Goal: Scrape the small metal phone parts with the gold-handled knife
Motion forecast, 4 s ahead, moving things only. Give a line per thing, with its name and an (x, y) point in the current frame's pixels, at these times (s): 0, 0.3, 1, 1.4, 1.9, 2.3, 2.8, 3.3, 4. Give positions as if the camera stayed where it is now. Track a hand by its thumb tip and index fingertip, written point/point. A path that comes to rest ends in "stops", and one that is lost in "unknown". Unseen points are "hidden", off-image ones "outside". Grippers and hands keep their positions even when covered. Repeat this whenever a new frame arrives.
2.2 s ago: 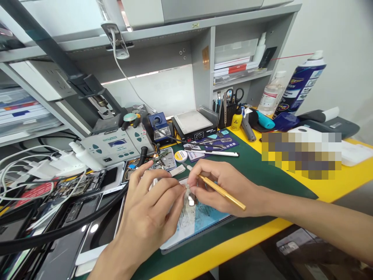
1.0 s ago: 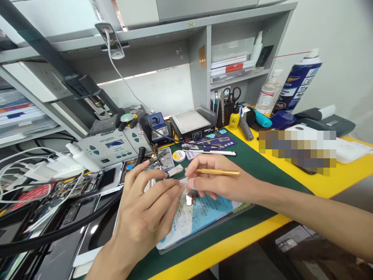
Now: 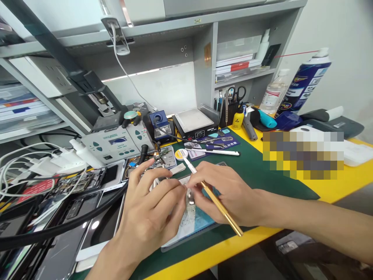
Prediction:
gold-handled craft knife: (213, 198) (217, 195) (216, 196) (214, 199) (214, 199) (224, 190) (219, 182) stops
right hand: (198, 189)/(190, 192) (203, 190)/(196, 191) (201, 190)/(194, 193) (199, 193)/(192, 198) (197, 193)/(191, 195) (197, 189)/(193, 186) stops

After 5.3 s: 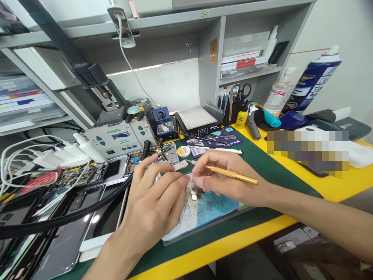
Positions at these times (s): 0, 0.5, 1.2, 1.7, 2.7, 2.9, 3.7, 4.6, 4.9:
gold-handled craft knife: (225, 173) (224, 174) (225, 171) (224, 173) (225, 170) (225, 170) (223, 175) (220, 183) (218, 184)
left hand: (182, 184)/(188, 183) (183, 185)/(190, 183) (182, 184)/(189, 182) (184, 185)/(191, 183) (182, 183)/(185, 174) (181, 184)/(185, 175) (183, 186)/(188, 185) stops
right hand: (196, 183)/(198, 178) (194, 186)/(196, 180) (195, 184)/(196, 177) (195, 188)/(196, 179) (197, 191)/(199, 178) (196, 191)/(199, 178) (196, 182)/(196, 179) stops

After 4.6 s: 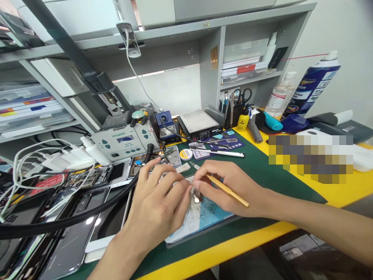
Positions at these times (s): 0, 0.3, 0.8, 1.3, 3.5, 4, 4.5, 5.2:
left hand: (187, 189)/(189, 189) (188, 188)/(190, 188) (185, 188)/(188, 179) (184, 186)/(189, 184) unknown

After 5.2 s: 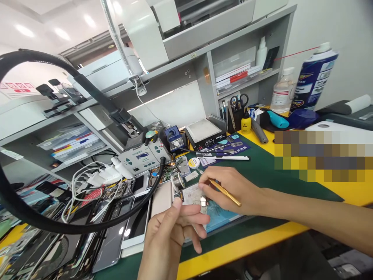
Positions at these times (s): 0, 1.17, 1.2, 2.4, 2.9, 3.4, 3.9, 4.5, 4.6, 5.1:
gold-handled craft knife: (220, 188) (224, 156) (223, 155) (222, 158) (223, 158) (223, 159) (221, 158) (214, 190) (214, 191) (214, 188)
left hand: (186, 200)/(202, 210) (199, 184)/(205, 185) (199, 183)/(205, 188) (200, 183)/(204, 198) (200, 184)/(204, 197) (200, 183)/(204, 198) (200, 184)/(206, 192) (185, 182)/(189, 179) stops
right hand: (204, 187)/(204, 190) (206, 169)/(208, 173) (206, 169)/(207, 173) (206, 171)/(206, 176) (206, 172)/(206, 176) (205, 173)/(205, 176) (206, 170)/(207, 175) (213, 214)/(212, 210) stops

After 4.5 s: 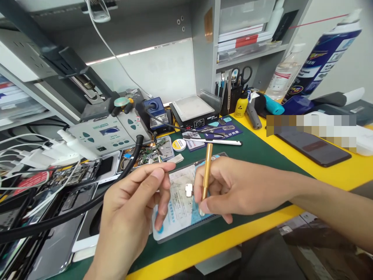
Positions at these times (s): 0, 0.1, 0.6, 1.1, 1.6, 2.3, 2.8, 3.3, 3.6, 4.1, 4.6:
gold-handled craft knife: (206, 181) (206, 181) (206, 177) (206, 177) (208, 176) (206, 153) (209, 147) (217, 136) (218, 132) (215, 138) (207, 152)
left hand: (167, 170)/(173, 165) (168, 171)/(174, 165) (167, 172)/(174, 165) (168, 171)/(175, 166) (171, 173)/(175, 166) (174, 176)/(173, 170) (196, 186)/(193, 193) (175, 180)/(174, 189) (180, 189)/(183, 186) (180, 183)/(181, 188) (174, 191)/(178, 197)
right hand: (204, 212)/(203, 207) (205, 212)/(203, 206) (206, 209)/(201, 202) (208, 207)/(199, 200) (214, 209)/(204, 205) (195, 181)/(198, 173) (192, 172)/(201, 167) (195, 148)/(208, 153) (202, 130)/(211, 152) (200, 131)/(209, 162) (187, 151)/(200, 169)

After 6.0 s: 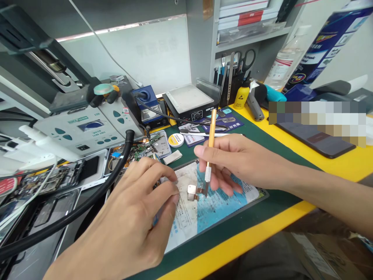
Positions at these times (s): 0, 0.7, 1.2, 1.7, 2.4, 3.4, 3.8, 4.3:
gold-handled craft knife: (210, 152) (212, 147) (214, 152) (214, 153) (215, 150) (215, 146) stops
left hand: (173, 199)/(178, 203) (173, 199)/(177, 204) (175, 198)/(178, 203) (175, 198)/(179, 201) (181, 193)/(186, 190) (181, 191)/(185, 187) (181, 191)/(188, 184) (182, 191)/(189, 185)
right hand: (190, 150)/(204, 172) (190, 176)/(197, 177) (190, 175)/(195, 183) (190, 175)/(196, 183) (192, 174)/(197, 179) (192, 166)/(197, 173) stops

